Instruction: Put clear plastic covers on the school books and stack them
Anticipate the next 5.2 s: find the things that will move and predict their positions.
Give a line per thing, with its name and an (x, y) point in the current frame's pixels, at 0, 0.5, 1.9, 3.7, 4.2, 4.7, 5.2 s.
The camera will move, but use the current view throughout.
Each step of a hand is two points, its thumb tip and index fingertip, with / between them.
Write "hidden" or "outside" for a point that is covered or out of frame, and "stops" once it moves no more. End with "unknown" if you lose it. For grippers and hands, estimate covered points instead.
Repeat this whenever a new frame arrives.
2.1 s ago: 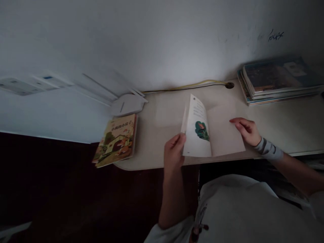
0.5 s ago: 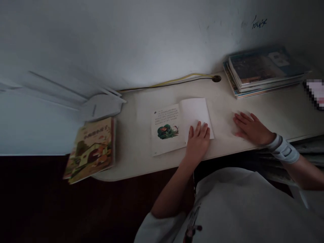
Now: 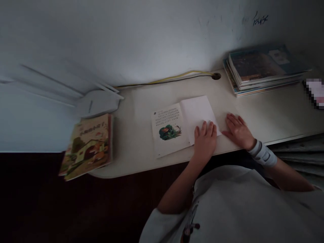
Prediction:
pink picture book: (184, 125) (189, 129) (193, 128) (200, 134) (204, 132) (208, 132) (211, 135)
clear plastic book cover: (201, 124) (206, 126) (209, 125) (213, 126) (216, 124) stops
left hand: (214, 135)/(217, 127) (220, 135)/(223, 127) (224, 134)/(226, 126) (235, 131)/(235, 124) (234, 135)/(234, 134) (212, 107)/(211, 107) (211, 104)/(206, 108)
right hand: (223, 131)/(223, 119) (236, 123)/(233, 117) (234, 122)/(233, 121) (236, 117)/(233, 118) (230, 123)/(229, 114) (230, 123)/(228, 116) (217, 142)/(215, 123)

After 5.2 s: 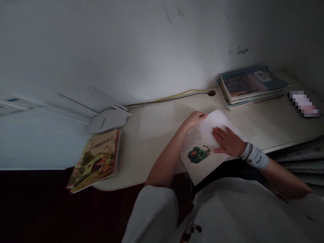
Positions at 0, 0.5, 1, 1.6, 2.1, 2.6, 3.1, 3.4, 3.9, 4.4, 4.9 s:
pink picture book: (208, 145) (210, 145) (204, 130) (207, 144) (211, 141) (212, 143) (212, 143) (211, 146) (211, 146) (210, 138) (202, 136)
clear plastic book cover: (214, 136) (215, 132) (201, 116) (205, 132) (211, 141) (212, 143) (212, 141) (211, 146) (211, 146) (211, 140) (204, 138)
left hand: (208, 117)/(203, 121) (192, 128)/(187, 132) (186, 130)/(183, 128) (188, 137)/(185, 130) (186, 146)/(192, 134) (192, 132)/(189, 132) (190, 130)/(188, 131) (189, 137)/(186, 137) (190, 138)/(188, 130) (176, 121)/(179, 126) (171, 118)/(177, 124)
right hand: (214, 152)/(211, 134) (233, 136)/(239, 122) (223, 120)/(228, 124) (226, 130)/(223, 122) (229, 137)/(220, 130) (220, 126)/(222, 123) (221, 121)/(222, 122) (225, 126)/(227, 126) (226, 123)/(226, 125) (225, 112)/(227, 115) (219, 124)/(222, 119)

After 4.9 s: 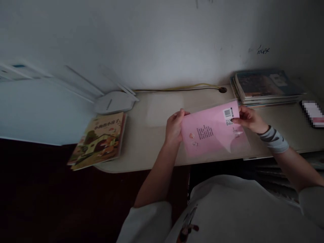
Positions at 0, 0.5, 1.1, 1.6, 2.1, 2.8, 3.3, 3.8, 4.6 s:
pink picture book: (213, 131) (215, 134) (219, 125) (217, 130) (213, 102) (215, 122) (206, 110) (212, 120) (232, 132)
clear plastic book cover: (214, 134) (215, 134) (220, 125) (217, 131) (214, 99) (215, 121) (207, 109) (212, 120) (232, 132)
left hand: (183, 109)/(187, 115) (192, 113)/(190, 115) (197, 112)/(196, 110) (194, 110)/(198, 117) (171, 104)/(183, 93) (197, 114)/(197, 119) (193, 107)/(195, 115) (231, 128)/(231, 102) (177, 122)/(170, 112)
right hand: (233, 121)/(235, 117) (236, 112)/(241, 121) (250, 97)/(249, 110) (237, 110)/(237, 102) (231, 93)/(233, 97) (239, 108)/(229, 114) (216, 123)/(224, 105) (224, 121)/(225, 104) (235, 122)/(235, 114)

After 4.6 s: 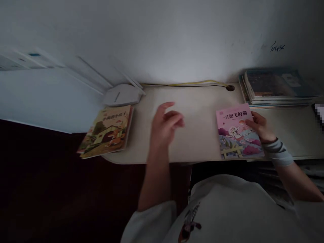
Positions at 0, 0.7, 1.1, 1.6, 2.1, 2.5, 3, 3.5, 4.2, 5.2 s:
pink picture book: (238, 132) (234, 131) (233, 130) (223, 130) (224, 133) (223, 133) (228, 133) (228, 134) (224, 132) (225, 132)
clear plastic book cover: (238, 132) (234, 131) (233, 130) (214, 131) (208, 133) (202, 135) (205, 137) (202, 133) stops
left hand: (184, 118)/(177, 108) (214, 136)/(215, 128) (215, 137)/(215, 127) unknown
right hand: (243, 121)/(242, 114) (244, 123)/(244, 115) (246, 130)/(248, 117) (207, 129)/(198, 110) (203, 142)/(195, 132) (211, 147)/(204, 133) (220, 147)/(216, 134) (215, 146)/(216, 134) (213, 159)/(209, 150) (209, 158)/(205, 148)

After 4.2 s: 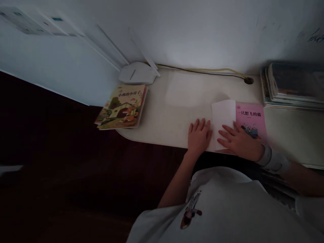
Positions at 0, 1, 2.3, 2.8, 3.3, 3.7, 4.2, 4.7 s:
clear plastic book cover: (211, 124) (211, 124) (209, 123) (208, 123) (198, 124) (200, 123) (196, 121) (199, 123)
left hand: (210, 131)/(209, 122) (209, 130)/(208, 121) (214, 134)/(209, 121) (210, 131)/(208, 121) (183, 112)/(185, 111) (192, 121)/(191, 117) (183, 116)/(184, 113) (190, 121)/(188, 123)
right hand: (222, 151)/(218, 142) (217, 150)/(214, 139) (214, 128)/(214, 115) (213, 138)/(212, 126) (218, 127)/(221, 111) (221, 125)/(223, 111) (222, 125)/(223, 111) (219, 145)/(220, 119)

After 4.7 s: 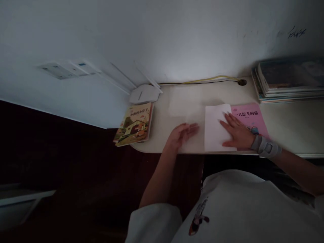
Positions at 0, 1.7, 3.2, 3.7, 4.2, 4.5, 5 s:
pink picture book: (234, 128) (230, 129) (234, 131) (236, 132) (238, 131) (236, 132) (245, 133)
clear plastic book cover: (200, 127) (206, 126) (208, 139) (222, 134) (235, 129) (236, 132) (245, 131)
left hand: (191, 126)/(191, 129) (193, 120)/(213, 112) (201, 136)/(210, 118) unknown
right hand: (222, 145)/(219, 121) (218, 132)/(219, 115) (222, 151)/(222, 127) (231, 124)/(222, 117) (250, 104)/(236, 99) (239, 146)/(237, 123) (259, 141)/(262, 125)

